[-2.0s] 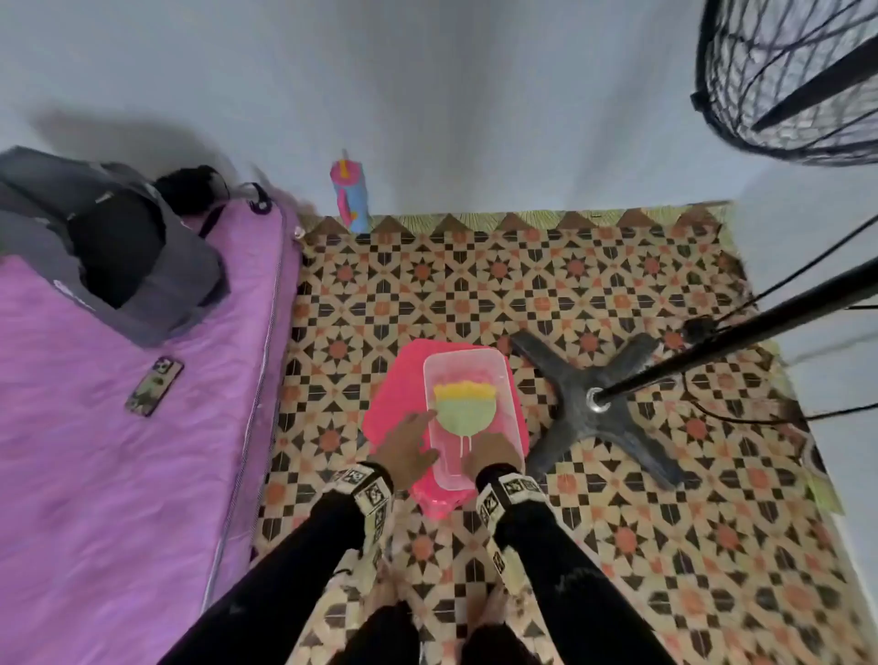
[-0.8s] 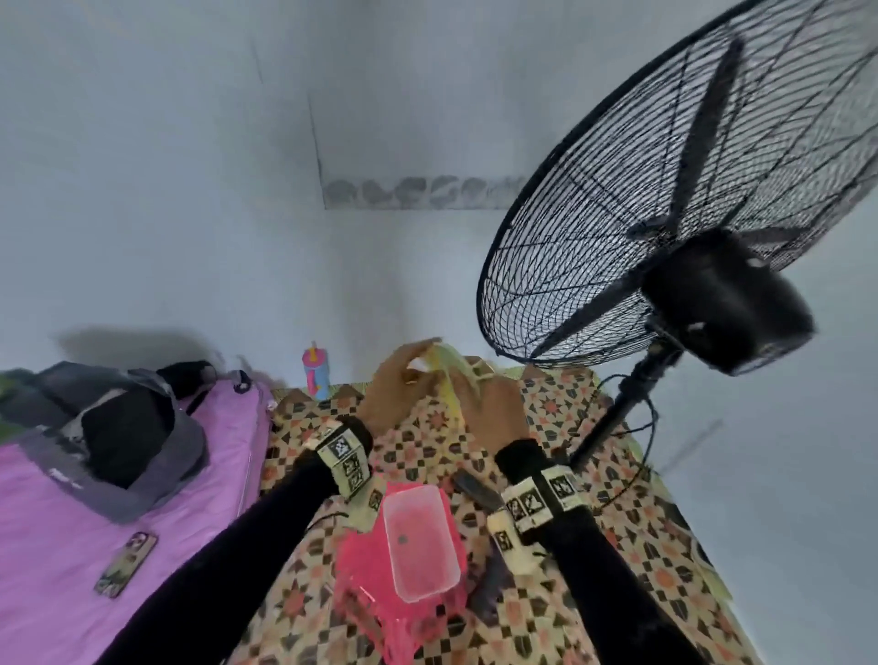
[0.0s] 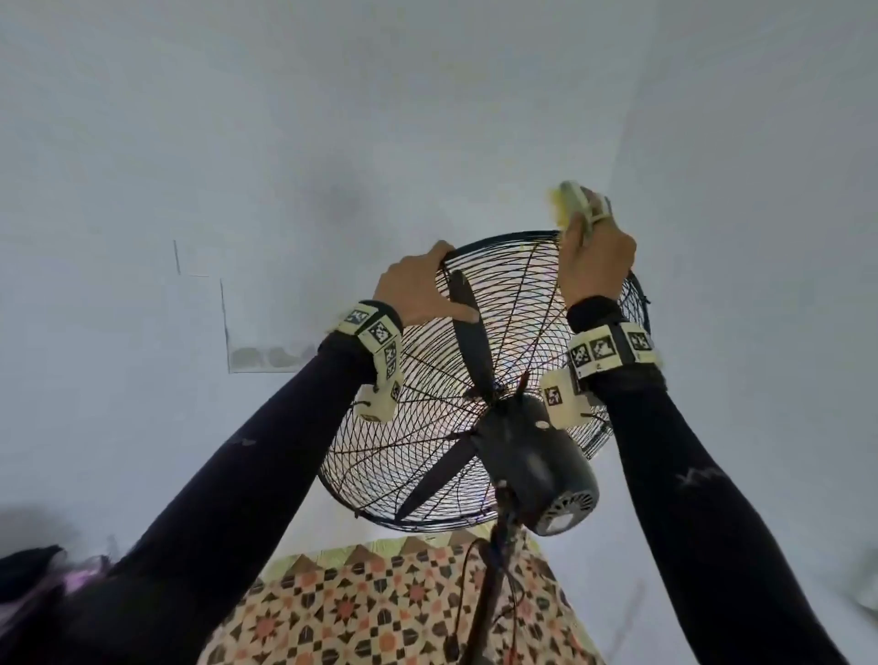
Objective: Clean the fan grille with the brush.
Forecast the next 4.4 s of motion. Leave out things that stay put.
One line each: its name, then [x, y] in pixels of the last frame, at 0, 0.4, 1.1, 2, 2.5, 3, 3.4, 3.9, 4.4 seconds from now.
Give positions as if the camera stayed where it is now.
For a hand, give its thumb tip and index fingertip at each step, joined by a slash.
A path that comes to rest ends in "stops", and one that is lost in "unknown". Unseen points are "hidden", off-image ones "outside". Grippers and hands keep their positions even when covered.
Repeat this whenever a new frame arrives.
green brush with yellow bristles: [576, 207] [508, 220] [502, 240] [482, 264] [451, 288] [474, 297] [577, 275] [557, 269] [553, 299]
left hand: [481, 314]/[456, 258] [469, 320]/[438, 268] stops
right hand: [579, 211]/[582, 199] [510, 211]/[517, 220] [500, 246]/[492, 226] [490, 282]/[473, 248] [475, 303]/[464, 272] [487, 344]/[486, 339] [591, 287]/[610, 253] [559, 295]/[571, 269] [562, 323]/[572, 303]

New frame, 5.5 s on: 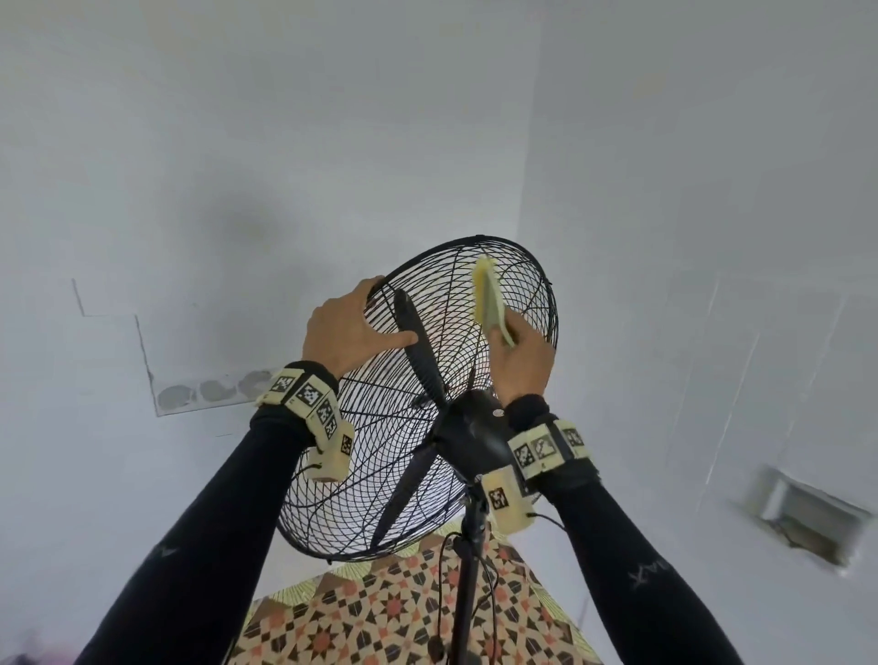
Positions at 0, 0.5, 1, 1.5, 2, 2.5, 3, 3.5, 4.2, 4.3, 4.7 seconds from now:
green brush with yellow bristles: [488, 298] [461, 347] [440, 352] [482, 337] [495, 358] [456, 366] [462, 388] [490, 369] [483, 384] stops
right hand: [493, 323]/[497, 306] [464, 370]/[466, 354] [462, 380]/[458, 354] [493, 368]/[493, 346] [498, 382]/[501, 368] [466, 396]/[465, 372] [473, 412]/[476, 391] [487, 397]/[494, 379] [487, 410]/[495, 390] [486, 405]/[494, 388] [480, 403]/[483, 394]

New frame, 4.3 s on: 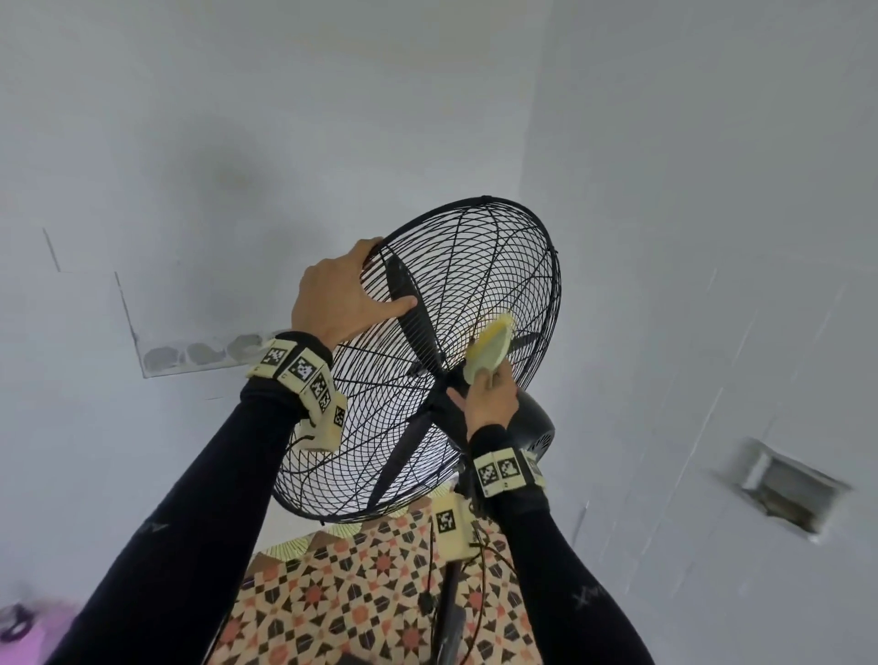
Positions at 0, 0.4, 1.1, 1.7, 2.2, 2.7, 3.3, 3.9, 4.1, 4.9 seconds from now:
green brush with yellow bristles: [488, 348] [485, 350] [466, 362] [394, 236] [398, 257] [400, 271] [440, 320] [438, 359] [473, 351] [457, 329]
left hand: [422, 296]/[379, 239] [420, 297]/[377, 240] [416, 296]/[376, 240] [413, 303]/[372, 246] [412, 300]/[371, 252] [414, 301]/[369, 249] [410, 313]/[371, 245] [406, 311]/[365, 248] [410, 312]/[373, 245] [403, 311]/[366, 245]
right hand: [485, 374]/[493, 358] [479, 372]/[481, 363] [469, 382]/[470, 375] [412, 228]/[425, 196] [397, 235]/[415, 259] [406, 295]/[400, 244] [446, 343]/[443, 299] [440, 379]/[435, 338] [476, 357]/[493, 323] [462, 338]/[487, 310]

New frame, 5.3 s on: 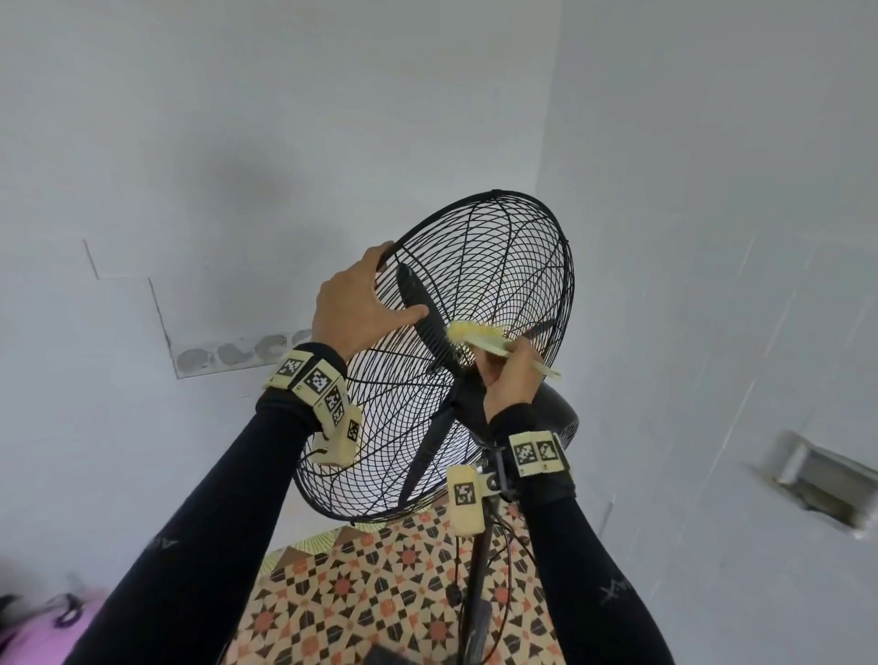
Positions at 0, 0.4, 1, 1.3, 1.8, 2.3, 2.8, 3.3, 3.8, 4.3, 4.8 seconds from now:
green brush with yellow bristles: [484, 341] [481, 343] [478, 352] [492, 351] [476, 351] [469, 334] [357, 293] [311, 375] [363, 307] [409, 278] [379, 325]
black pedestal fan: [446, 370] [445, 370] [450, 370] [450, 371] [442, 371] [453, 367] [427, 371] [415, 370] [426, 378] [432, 375] [437, 375]
left hand: [429, 308]/[390, 245] [431, 306]/[389, 245] [434, 307]/[394, 247] [438, 308]/[399, 246] [431, 307]/[392, 245] [399, 345]/[354, 287] [373, 404]/[333, 350] [370, 402]/[345, 356] [373, 402]/[333, 343] stops
right hand: [509, 345]/[512, 343] [507, 348]/[492, 347] [496, 364]/[486, 361] [510, 357]/[503, 357] [509, 356]/[486, 363] [484, 338]/[500, 323] [378, 332]/[352, 303] [345, 389]/[320, 367] [373, 320]/[372, 293] [424, 317]/[411, 276] [411, 361]/[384, 323]

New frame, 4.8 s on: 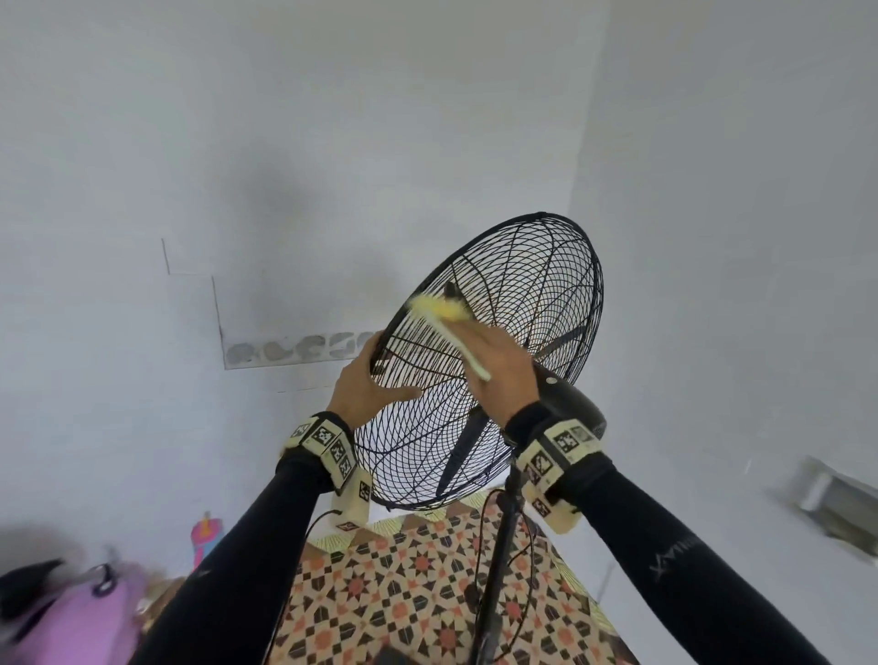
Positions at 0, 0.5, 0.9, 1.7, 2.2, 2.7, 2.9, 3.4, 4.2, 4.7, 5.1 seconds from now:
green brush with yellow bristles: [442, 321] [431, 360] [440, 351] [451, 336] [482, 330] [511, 319] [463, 357] [479, 358] [515, 370] [490, 370] [490, 371]
black pedestal fan: [484, 370] [487, 366] [489, 362] [508, 357] [508, 360] [503, 361] stops
left hand: [426, 390]/[392, 334] [423, 390]/[388, 333] [417, 387]/[385, 328] [421, 375]/[381, 317] [424, 374]/[385, 320] [423, 377]/[384, 323] stops
right hand: [465, 354]/[447, 319] [462, 385]/[445, 356] [464, 372]/[452, 343] [470, 376]/[459, 341] [510, 357]/[510, 338] [513, 362]/[519, 333] [477, 394]/[468, 363] [496, 393]/[495, 368] [515, 399]/[524, 379] [495, 405]/[498, 383] [498, 402]/[499, 382]

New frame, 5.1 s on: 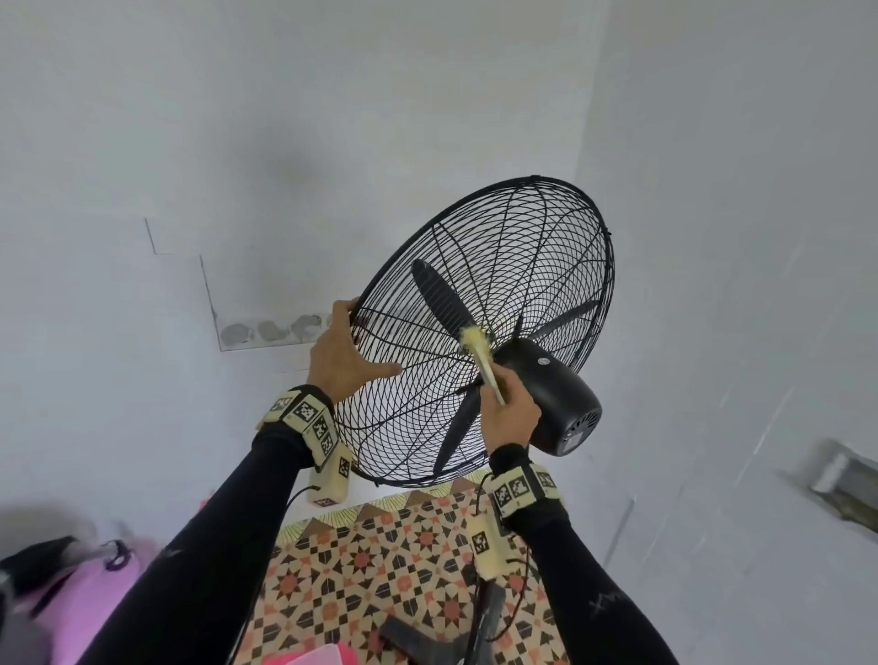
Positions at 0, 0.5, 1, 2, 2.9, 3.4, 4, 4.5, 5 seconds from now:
green brush with yellow bristles: [480, 352] [515, 348] [514, 341] [356, 327] [393, 360] [469, 370] [510, 358] [495, 362] [506, 369]
left hand: [404, 370]/[362, 308] [360, 315]/[368, 292] [361, 315]/[369, 292] [388, 382]/[358, 332] [392, 384]/[353, 322] stops
right hand: [488, 385]/[489, 364] [516, 376]/[525, 357] [511, 369]/[521, 346] [370, 380]/[357, 345] [444, 410]/[412, 375] [498, 420]/[466, 363] [520, 379]/[530, 367] [511, 387]/[525, 378] [509, 380]/[518, 376]

